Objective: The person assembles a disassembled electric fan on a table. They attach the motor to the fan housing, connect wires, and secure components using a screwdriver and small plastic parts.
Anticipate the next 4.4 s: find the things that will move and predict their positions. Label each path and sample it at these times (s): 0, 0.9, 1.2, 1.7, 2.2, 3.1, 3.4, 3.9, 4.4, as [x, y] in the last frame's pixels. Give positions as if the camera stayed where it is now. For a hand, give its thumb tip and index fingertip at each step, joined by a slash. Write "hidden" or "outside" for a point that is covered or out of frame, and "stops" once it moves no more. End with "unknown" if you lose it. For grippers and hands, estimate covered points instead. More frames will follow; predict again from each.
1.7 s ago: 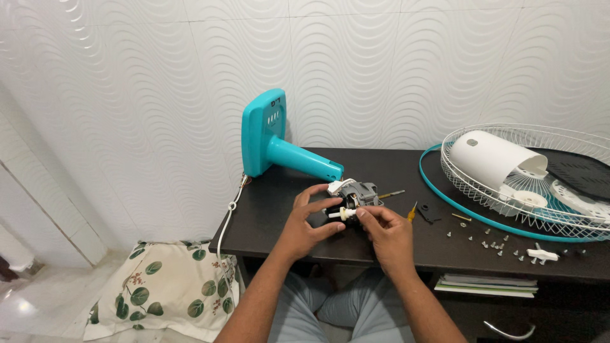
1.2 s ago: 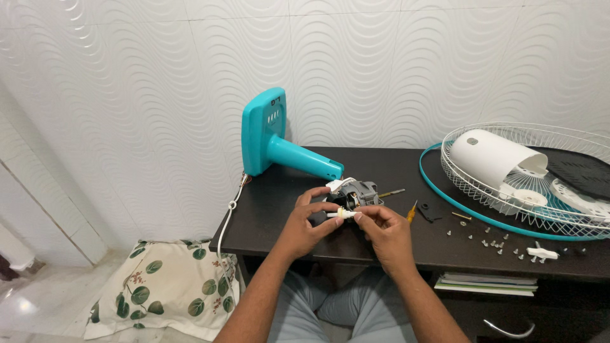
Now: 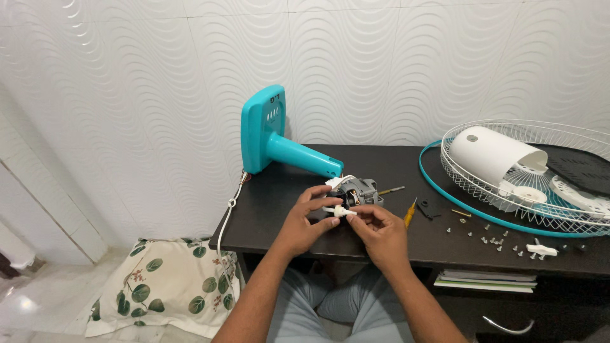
small white plastic gear: [339, 211] [331, 208] [326, 202] [328, 206] [332, 211] [333, 213] [333, 212] [324, 204] [327, 208]
white plastic shaft pin: [343, 212] [350, 212] [350, 214] [333, 222] [336, 221] [337, 221] [337, 220] [341, 216] [347, 212]
left hand: [337, 224]/[340, 201] [328, 209]/[332, 207] [324, 205]/[327, 201] [326, 212]/[329, 199] [330, 216]/[333, 203] [332, 219]/[335, 205] [330, 217]/[334, 204] [321, 208]/[324, 196] [325, 215]/[327, 201]
right hand: [352, 217]/[351, 211] [366, 213]/[363, 216] [366, 216]/[363, 215] [346, 224]/[345, 221] [346, 222]/[344, 221] [346, 220]/[344, 218] [348, 220]/[346, 217] [357, 215]/[354, 213] [363, 211]/[361, 208]

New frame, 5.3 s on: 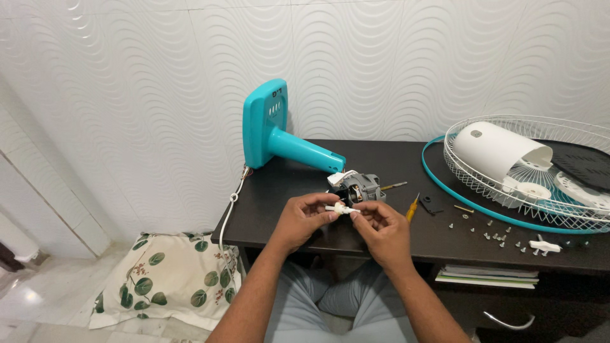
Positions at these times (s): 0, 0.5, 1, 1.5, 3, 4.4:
left hand: [336, 217]/[338, 200] [338, 217]/[340, 198] [323, 199]/[326, 191] [328, 204]/[326, 182] [328, 205]/[329, 188] [330, 206]/[331, 187]
right hand: [353, 215]/[354, 207] [349, 217]/[350, 211] [353, 213]/[354, 208] [356, 210]/[356, 204] [346, 209]/[351, 206] [344, 206]/[351, 199]

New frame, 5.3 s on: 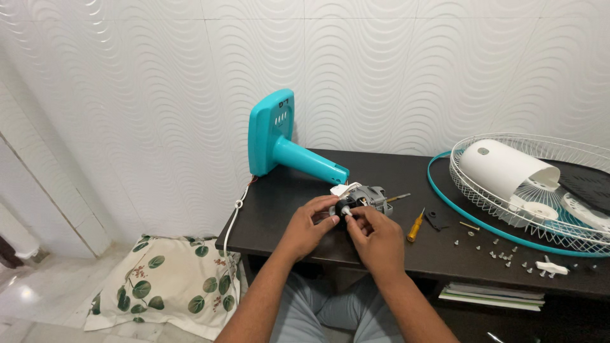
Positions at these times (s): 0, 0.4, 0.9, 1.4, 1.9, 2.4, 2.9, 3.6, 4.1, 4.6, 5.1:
left hand: [337, 221]/[340, 200] [340, 221]/[340, 200] [339, 221]/[340, 200] [333, 210]/[342, 199] [337, 205]/[341, 196] [340, 207]/[346, 201] [339, 207]/[342, 206] [337, 206]/[340, 207] [337, 207]/[340, 206] [339, 209]/[341, 203] [335, 201]/[322, 184]
right hand: [347, 219]/[352, 212] [348, 218]/[352, 213] [347, 218]/[351, 213] [349, 218]/[352, 212] [357, 215]/[359, 215] [358, 216]/[360, 216] [360, 217]/[361, 218] [359, 220]/[361, 221] [358, 220]/[360, 219] [363, 218]/[370, 207] [344, 225]/[375, 187]

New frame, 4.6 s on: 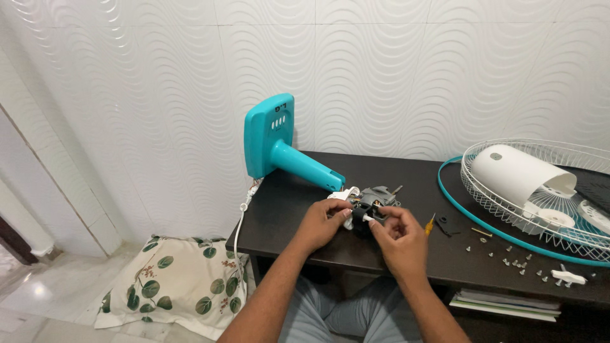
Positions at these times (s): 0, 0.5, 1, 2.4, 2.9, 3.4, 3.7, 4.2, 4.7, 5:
teal fan base stand: [280, 152] [280, 152] [287, 150] [302, 145] stops
black plastic gearbox cover: [443, 227] [443, 227] [443, 227] [443, 227] [443, 227] [440, 224] [455, 204] [389, 212] [378, 222] [379, 226]
left hand: [348, 213]/[349, 207] [343, 205]/[330, 188] [327, 169]/[303, 148] [354, 202]/[355, 187] [360, 209]/[351, 186] [361, 208]/[353, 185] [357, 203]/[356, 185] [353, 198]/[355, 186] stops
right hand: [372, 223]/[379, 212] [353, 229]/[384, 192] [354, 232]/[386, 195] [371, 224]/[397, 204] [433, 234]/[456, 218] [436, 232]/[451, 226] [441, 211]/[461, 205] [401, 216]/[391, 204] [384, 225]/[382, 215] [388, 229]/[385, 224]

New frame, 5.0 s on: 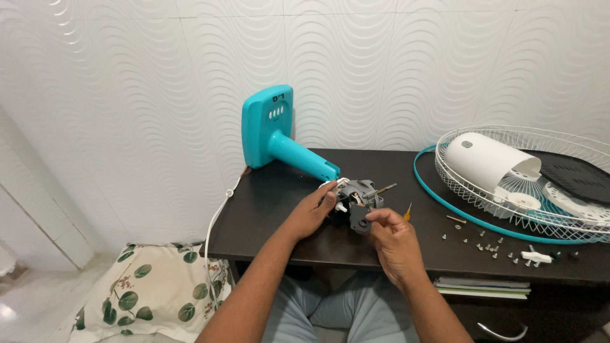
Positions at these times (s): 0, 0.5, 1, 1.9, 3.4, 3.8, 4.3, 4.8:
black plastic gearbox cover: [359, 218] [354, 217] [351, 217] [352, 212] [328, 241] [329, 229] [348, 217] [344, 218]
left hand: [334, 193]/[335, 181] [331, 192]/[336, 182] [315, 183]/[312, 187] [329, 192]/[328, 193] [312, 204]/[307, 199] [322, 205]/[314, 222] [333, 224]/[336, 217] [334, 226]/[334, 226]
right hand: [369, 220]/[366, 216] [360, 224]/[364, 203] [361, 219]/[364, 215] [357, 217]/[361, 215] [317, 254]/[327, 229] [330, 236]/[336, 234] [354, 219]/[350, 214] [351, 219]/[350, 213]

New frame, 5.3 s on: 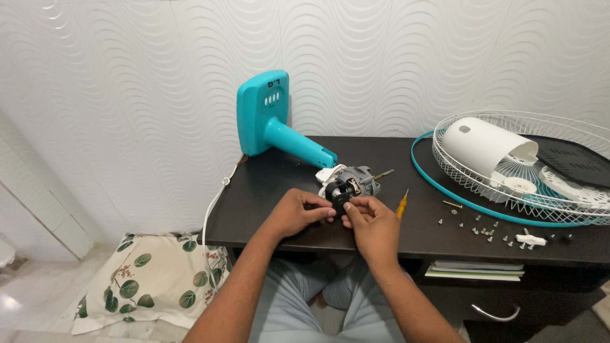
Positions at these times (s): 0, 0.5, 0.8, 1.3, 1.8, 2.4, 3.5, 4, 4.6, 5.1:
left hand: [330, 212]/[331, 207] [332, 210]/[332, 210] [333, 209]/[334, 209] [334, 210]/[333, 213] [335, 210]/[335, 210] [334, 208]/[330, 209] [331, 200]/[327, 180] stops
right hand: [347, 204]/[349, 202] [344, 207]/[349, 199] [342, 207]/[349, 194] [343, 208]/[352, 200] [344, 208]/[351, 204] [341, 209]/[345, 193] [340, 209]/[342, 198] [341, 213]/[339, 200] [339, 215]/[337, 206] [400, 222]/[405, 217]

